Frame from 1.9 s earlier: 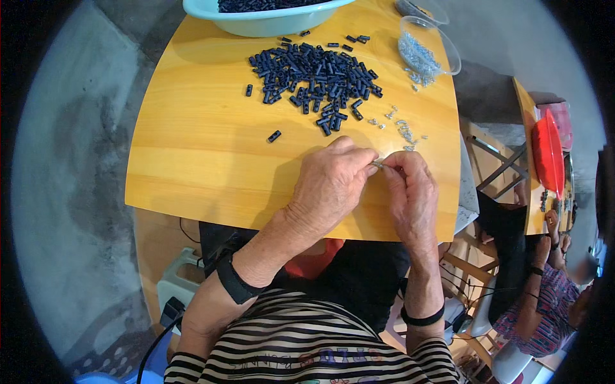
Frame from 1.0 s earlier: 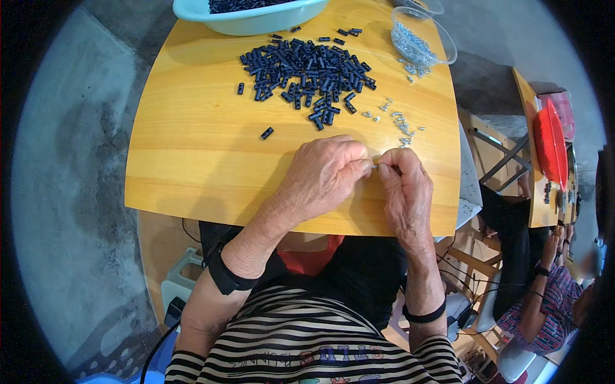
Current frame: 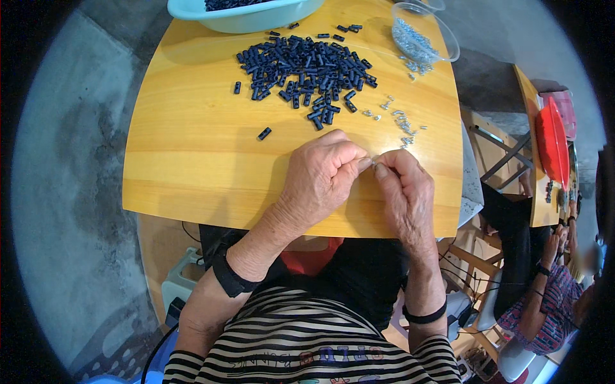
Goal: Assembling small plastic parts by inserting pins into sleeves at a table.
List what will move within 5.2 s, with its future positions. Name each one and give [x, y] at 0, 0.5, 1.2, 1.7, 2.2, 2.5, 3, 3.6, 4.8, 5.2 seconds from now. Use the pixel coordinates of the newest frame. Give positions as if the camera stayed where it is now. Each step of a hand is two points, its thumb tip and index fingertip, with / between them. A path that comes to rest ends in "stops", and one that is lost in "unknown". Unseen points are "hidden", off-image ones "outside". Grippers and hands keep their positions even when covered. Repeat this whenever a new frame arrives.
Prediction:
left hand: [364, 161]/[357, 160] [362, 161]/[360, 158] [363, 161]/[362, 159] [364, 159]/[359, 159] [361, 154]/[353, 160] [364, 153]/[353, 158] [363, 153]/[351, 159] [365, 155]/[360, 152] [359, 154]/[355, 146] [362, 147]/[354, 150]
right hand: [382, 168]/[384, 167] [377, 172]/[377, 173] [380, 166]/[383, 167] [378, 168]/[379, 167] [369, 172]/[379, 168] [371, 168]/[379, 167] [370, 171]/[379, 167] [369, 172]/[378, 170] [369, 168]/[377, 167] [374, 163]/[380, 159]

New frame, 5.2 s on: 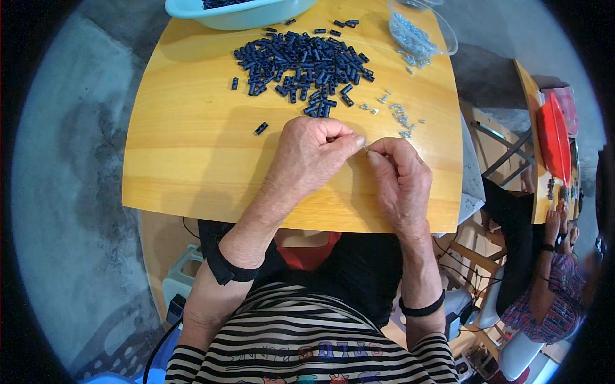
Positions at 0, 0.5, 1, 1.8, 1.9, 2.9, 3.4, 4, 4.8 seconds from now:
left hand: [359, 141]/[351, 144] [361, 140]/[349, 146] [359, 149]/[354, 146] [359, 150]/[354, 148] [358, 148]/[354, 146] [360, 155]/[357, 148] [357, 151]/[357, 146] [361, 157]/[359, 141] [362, 159]/[357, 150]
right hand: [372, 157]/[378, 152] [371, 158]/[377, 155] [374, 157]/[380, 155] [375, 157]/[377, 156] [371, 159]/[376, 156] [380, 153]/[384, 154] [379, 144]/[383, 146] [409, 124]/[410, 127] [433, 92]/[434, 86]

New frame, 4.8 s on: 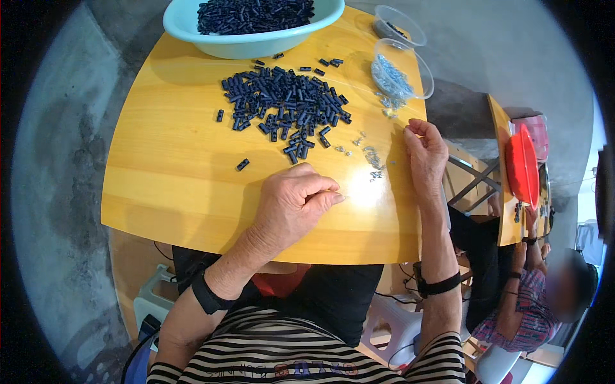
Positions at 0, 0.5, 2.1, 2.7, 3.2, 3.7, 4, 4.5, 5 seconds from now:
small metal spring: hidden hidden [376, 210] [334, 231] [321, 235] [318, 240] [315, 243] [322, 244] [311, 244]
dark plastic sleeve: hidden hidden hidden [308, 232] [304, 238] [309, 247] [310, 249] [295, 249] [298, 251]
left hand: [336, 197]/[331, 188] [336, 196]/[330, 187] [330, 217]/[332, 214] [301, 237]/[310, 227] [295, 244]/[304, 231] [298, 250]/[308, 240] [298, 251]/[307, 243] [287, 254]/[293, 244] [288, 251]/[297, 244]
right hand: [406, 132]/[407, 126] [402, 128]/[400, 120] [384, 204]/[372, 199] [345, 224]/[331, 223] [333, 230]/[324, 229] [327, 234]/[319, 232] [324, 235]/[314, 234] [331, 236]/[319, 235] [315, 240]/[302, 217]

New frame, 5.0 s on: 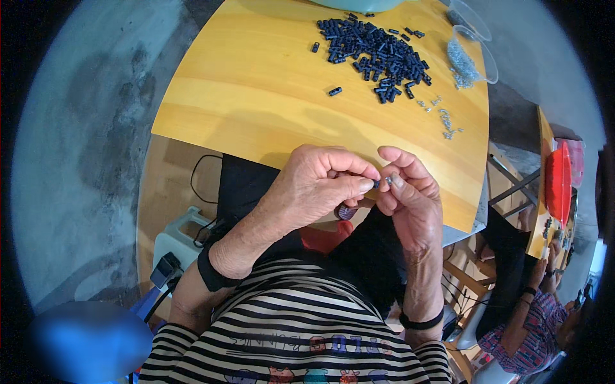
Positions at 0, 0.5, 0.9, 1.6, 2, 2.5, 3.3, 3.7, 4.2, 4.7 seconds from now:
small metal spring: [389, 180] [376, 187] [365, 177] [338, 154] [322, 141] [347, 123] [352, 131] [352, 130] hidden hidden
dark plastic sleeve: [376, 184] [374, 187] [371, 187] [341, 159] [321, 142] [344, 124] [350, 132] [350, 131] [359, 172] [365, 190]
dark plastic pin: hidden hidden hidden hidden hidden hidden hidden [401, 81] [368, 173] [372, 190]
left hand: [366, 181]/[375, 178] [361, 183]/[370, 182] [364, 187]/[370, 184] [344, 171]/[350, 162] [316, 146]/[322, 141] [341, 125]/[344, 120] [344, 136]/[347, 129] [343, 138]/[346, 132] [352, 177]/[355, 167] [359, 194]/[361, 185]
right hand: [396, 174]/[384, 153] [380, 182]/[382, 151] [376, 183]/[381, 153] [355, 156]/[345, 147] [406, 119]/[406, 110] [418, 117]/[417, 112] [393, 80]/[392, 80] [403, 84]/[402, 82] [372, 165]/[368, 165] [378, 183]/[375, 183]

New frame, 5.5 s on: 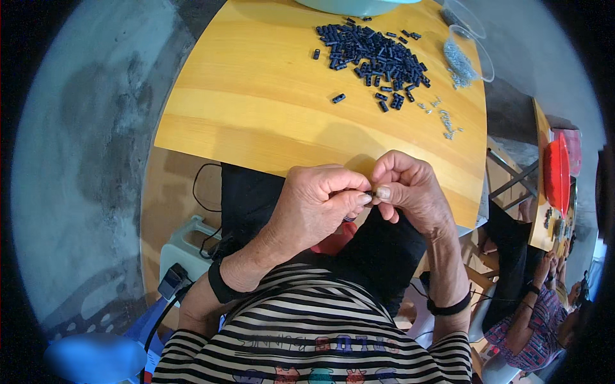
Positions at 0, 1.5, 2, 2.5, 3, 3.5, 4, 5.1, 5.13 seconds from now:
dark plastic sleeve: [369, 194] [417, 188] [418, 190] [410, 186] hidden hidden hidden [409, 155] [408, 155]
dark plastic pin: [375, 194] hidden [423, 186] [416, 182] hidden hidden hidden hidden hidden
left hand: [364, 199]/[366, 192] [415, 190]/[418, 189] [417, 198]/[419, 190] [410, 195]/[413, 191] [414, 168]/[416, 158] [407, 158]/[406, 148] [406, 154]/[401, 144] [405, 161]/[407, 153] [405, 161]/[407, 154]
right hand: [374, 186]/[375, 177] [425, 179]/[410, 173] [433, 177]/[411, 172] [425, 170]/[406, 170] [419, 157]/[415, 150] [407, 150]/[408, 148] [405, 146]/[405, 145] [432, 75]/[399, 76] [430, 75]/[398, 76]

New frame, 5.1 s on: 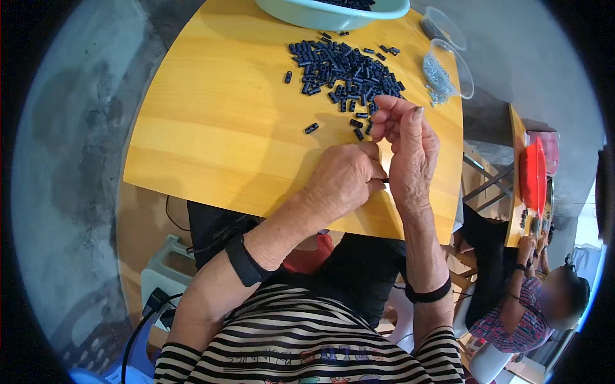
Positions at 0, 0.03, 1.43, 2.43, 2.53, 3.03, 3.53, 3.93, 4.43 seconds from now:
left hand: [380, 187]/[383, 179] [380, 187]/[383, 180] [376, 169]/[372, 158] [311, 128]/[315, 111] [315, 129]/[321, 106] [308, 120]/[310, 95] [300, 112]/[301, 89] [289, 104]/[289, 78] [312, 109]/[314, 91]
right hand: [414, 106]/[378, 103] [412, 105]/[377, 103] [365, 138]/[361, 120] [466, 211]/[470, 200] [469, 210]/[475, 197] [351, 119]/[348, 95] [336, 112]/[331, 90] [335, 106]/[326, 89] [379, 161]/[376, 146]

